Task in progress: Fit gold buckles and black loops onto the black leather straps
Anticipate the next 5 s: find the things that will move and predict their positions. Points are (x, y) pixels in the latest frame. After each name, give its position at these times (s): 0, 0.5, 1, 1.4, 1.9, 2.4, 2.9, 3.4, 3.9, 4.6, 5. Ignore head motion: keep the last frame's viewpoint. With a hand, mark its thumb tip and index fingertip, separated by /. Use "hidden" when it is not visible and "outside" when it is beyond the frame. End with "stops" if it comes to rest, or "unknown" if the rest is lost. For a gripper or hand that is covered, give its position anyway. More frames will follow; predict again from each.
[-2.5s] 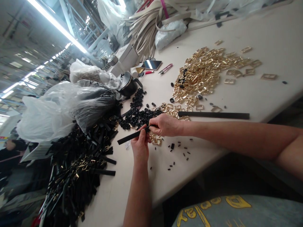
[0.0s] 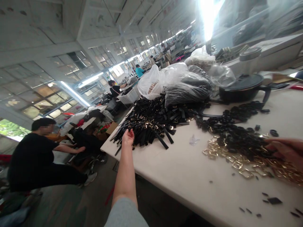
black leather strap: hidden hidden outside outside outside outside outside (299, 167) (300, 168) (302, 170) outside
left hand: (128, 128)/(130, 127) (148, 123)/(147, 119) (253, 151)/(247, 143) (257, 150)/(254, 146) (256, 151)/(251, 146) (256, 153)/(251, 151) (256, 149)/(252, 148) (266, 159)/(258, 161) (254, 153)/(249, 157) (254, 152)/(250, 158) (261, 156)/(251, 157)

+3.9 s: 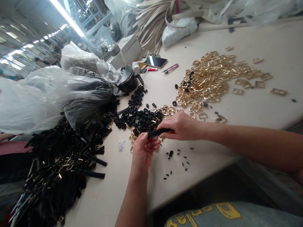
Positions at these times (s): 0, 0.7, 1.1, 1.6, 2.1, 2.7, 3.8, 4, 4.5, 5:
black leather strap: (162, 131) (163, 131) (164, 132) (158, 130) (169, 127) (171, 130) (173, 133) (173, 133) (162, 127) (163, 124)
left hand: (147, 133)/(149, 135) (147, 132)/(150, 135) (149, 133)/(149, 135) (153, 135)/(151, 136) (163, 147)/(164, 143) (168, 150)/(171, 147) (172, 152)/(178, 149) (172, 152)/(179, 150) (154, 139)/(151, 139) (162, 140)/(162, 142)
right hand: (161, 135)/(159, 131) (162, 134)/(162, 134) (162, 135)/(161, 132) (162, 127)/(159, 124) (164, 122)/(153, 110) (161, 126)/(152, 109) (160, 131)/(152, 110) (160, 131)/(151, 111) (160, 126)/(160, 123) (162, 118)/(157, 117)

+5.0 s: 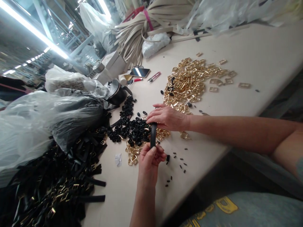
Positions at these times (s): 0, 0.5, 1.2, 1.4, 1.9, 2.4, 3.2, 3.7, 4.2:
black leather strap: (153, 131) (156, 133) (159, 137) (160, 137) (160, 137) (160, 137) (152, 134) (158, 130) (164, 125)
left hand: (155, 147)/(156, 149) (162, 148)/(162, 151) (170, 155)/(170, 155) (170, 155)/(170, 155) (170, 155)/(170, 155) (169, 155)/(170, 156) (147, 141)/(146, 143) unknown
right hand: (152, 125)/(148, 124) (153, 127)/(146, 124) (154, 130)/(147, 126) (154, 130)/(147, 127) (154, 130)/(147, 127) (154, 130)/(148, 127) (155, 130)/(155, 131) (152, 137)/(153, 134) (152, 142)/(152, 136)

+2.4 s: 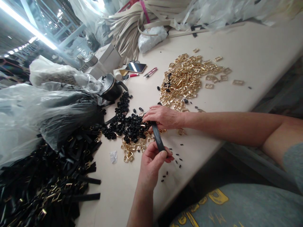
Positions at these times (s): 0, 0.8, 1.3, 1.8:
black leather strap: (157, 133) (149, 130) (154, 125) (160, 121)
left hand: (166, 150)/(166, 151) (143, 137)/(142, 139) unknown
right hand: (150, 126)/(144, 123) (152, 126)/(151, 127) (149, 133)/(150, 131) (148, 138)/(148, 132)

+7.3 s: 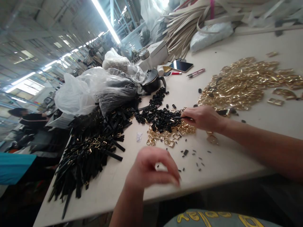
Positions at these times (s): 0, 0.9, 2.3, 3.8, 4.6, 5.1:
black leather strap: (199, 118) (201, 118) (189, 121) (197, 116) (199, 115) (188, 122)
left hand: (166, 157)/(161, 157) (145, 126)/(143, 125) (151, 126)/(151, 125) (166, 124)/(167, 124) (177, 127)/(177, 127) (163, 125)/(160, 127)
right hand: (184, 117)/(185, 118) (184, 117)/(184, 119) (170, 123)/(172, 123) (176, 115)/(177, 116) (178, 112)/(179, 112) (173, 122)/(173, 123)

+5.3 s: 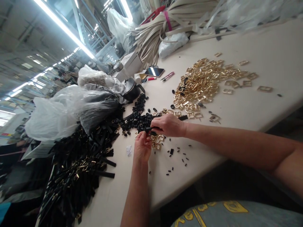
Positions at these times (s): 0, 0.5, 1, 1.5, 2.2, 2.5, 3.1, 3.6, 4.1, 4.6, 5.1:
black leather strap: (166, 124) (166, 125) (167, 127) (167, 127) (166, 127) (165, 127) (160, 132) (158, 125) (157, 126) (158, 137) (155, 131)
small black loop: (145, 131) (150, 133) (152, 132) (152, 133) (152, 133) (151, 132) hidden hidden hidden hidden hidden
left hand: (145, 131)/(144, 133) (150, 134)/(148, 133) (154, 134)/(152, 133) (153, 134)/(150, 135) (150, 134)/(148, 136) (145, 131)/(146, 132) (139, 131)/(142, 125) (149, 131)/(149, 132) (144, 131)/(144, 132) (143, 132)/(139, 131) (143, 133)/(142, 134)
right hand: (152, 129)/(154, 129) (152, 133)/(156, 132) (150, 131)/(145, 125) (151, 137)/(150, 131) (157, 133)/(158, 134) (154, 131)/(159, 133) (150, 137)/(149, 134) (147, 131)/(154, 130) (147, 131)/(153, 132) (151, 136)/(154, 140) (151, 131)/(155, 136)

